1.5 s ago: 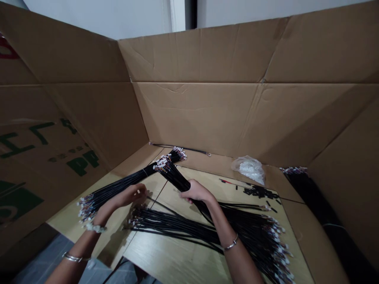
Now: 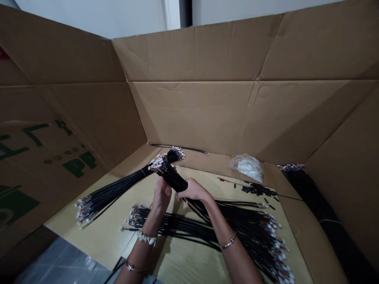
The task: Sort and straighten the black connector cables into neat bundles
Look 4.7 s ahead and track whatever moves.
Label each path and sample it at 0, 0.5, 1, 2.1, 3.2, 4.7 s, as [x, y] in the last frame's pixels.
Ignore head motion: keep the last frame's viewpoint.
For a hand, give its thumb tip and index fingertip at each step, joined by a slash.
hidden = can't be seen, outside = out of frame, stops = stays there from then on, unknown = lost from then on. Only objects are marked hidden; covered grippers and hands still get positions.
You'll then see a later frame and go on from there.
left hand: [162, 173]/[167, 169] [169, 168]/[169, 165] [144, 206]/[143, 207] [162, 173]/[157, 171] [158, 185]/[157, 185] [170, 181]/[168, 183]

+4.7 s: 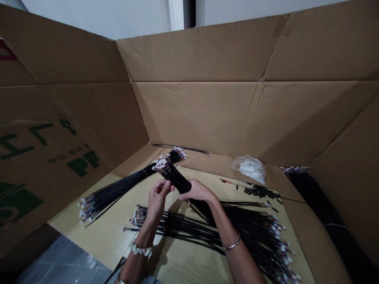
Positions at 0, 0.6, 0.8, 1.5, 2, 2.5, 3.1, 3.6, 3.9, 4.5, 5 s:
left hand: [172, 182]/[170, 184] [179, 172]/[176, 175] [179, 175]/[179, 175] [140, 207]/[141, 207] [149, 185]/[152, 185] [175, 183]/[176, 184] [177, 182]/[175, 183] [183, 166]/[180, 166] [184, 165]/[180, 172] [151, 201]/[150, 204] [151, 202]/[145, 207]

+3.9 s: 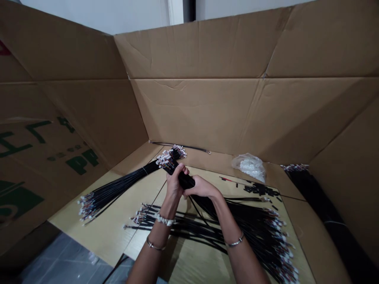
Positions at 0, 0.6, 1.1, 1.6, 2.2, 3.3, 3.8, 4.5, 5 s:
single black connector cable: hidden hidden hidden hidden hidden hidden [197, 221] [199, 213] hidden
left hand: [184, 163]/[180, 170] [151, 199]/[150, 201] [151, 200]/[145, 205] [155, 172]/[153, 176] [169, 179]/[168, 185] [150, 202]/[151, 201] [147, 190]/[148, 194] [157, 171]/[154, 171] [154, 172]/[154, 169]

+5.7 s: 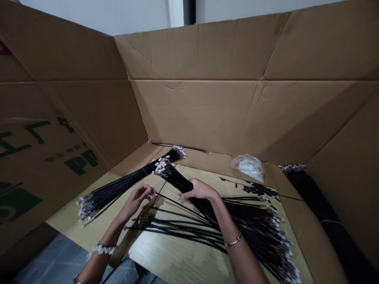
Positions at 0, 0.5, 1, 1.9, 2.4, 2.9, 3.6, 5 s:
single black connector cable: [198, 221] [198, 221] [198, 221] [199, 221] [201, 213] [201, 211] [202, 213] hidden
left hand: [153, 189]/[152, 193] [157, 173]/[153, 174] [156, 170]/[155, 170] [150, 201]/[146, 206] [155, 174]/[150, 173] [157, 172]/[152, 170] [165, 172]/[159, 169] [178, 173]/[179, 170]
right hand: [184, 199]/[185, 197] [181, 200]/[186, 197] [181, 203]/[184, 198] [183, 201]/[186, 197] [182, 199]/[185, 195] [182, 201]/[185, 194] [182, 197]/[183, 190] [183, 200]/[183, 193]

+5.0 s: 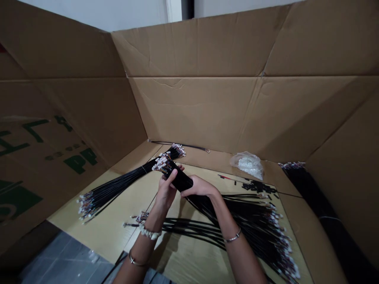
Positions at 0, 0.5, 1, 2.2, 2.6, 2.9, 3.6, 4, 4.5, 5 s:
single black connector cable: hidden hidden hidden hidden hidden hidden [196, 223] [198, 221] [201, 215] hidden
left hand: [177, 171]/[178, 168] [172, 182]/[171, 175] unknown

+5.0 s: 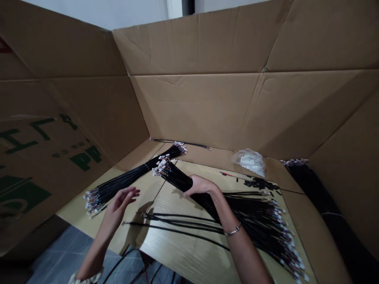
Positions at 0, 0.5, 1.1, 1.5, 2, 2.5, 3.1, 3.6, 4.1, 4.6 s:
single black connector cable: [199, 219] [199, 219] [203, 208] hidden hidden hidden hidden hidden hidden hidden
single black connector cable: hidden hidden [199, 225] [199, 225] [199, 225] [199, 223] [202, 213] [204, 211] hidden hidden
left hand: [136, 193]/[137, 190] [147, 211]/[149, 211] [158, 177]/[157, 178] [157, 179]/[159, 176] [146, 201]/[148, 198] [143, 198]/[140, 196] [158, 175]/[151, 179] [155, 174]/[159, 176] [185, 172]/[184, 171] [168, 192]/[171, 189]

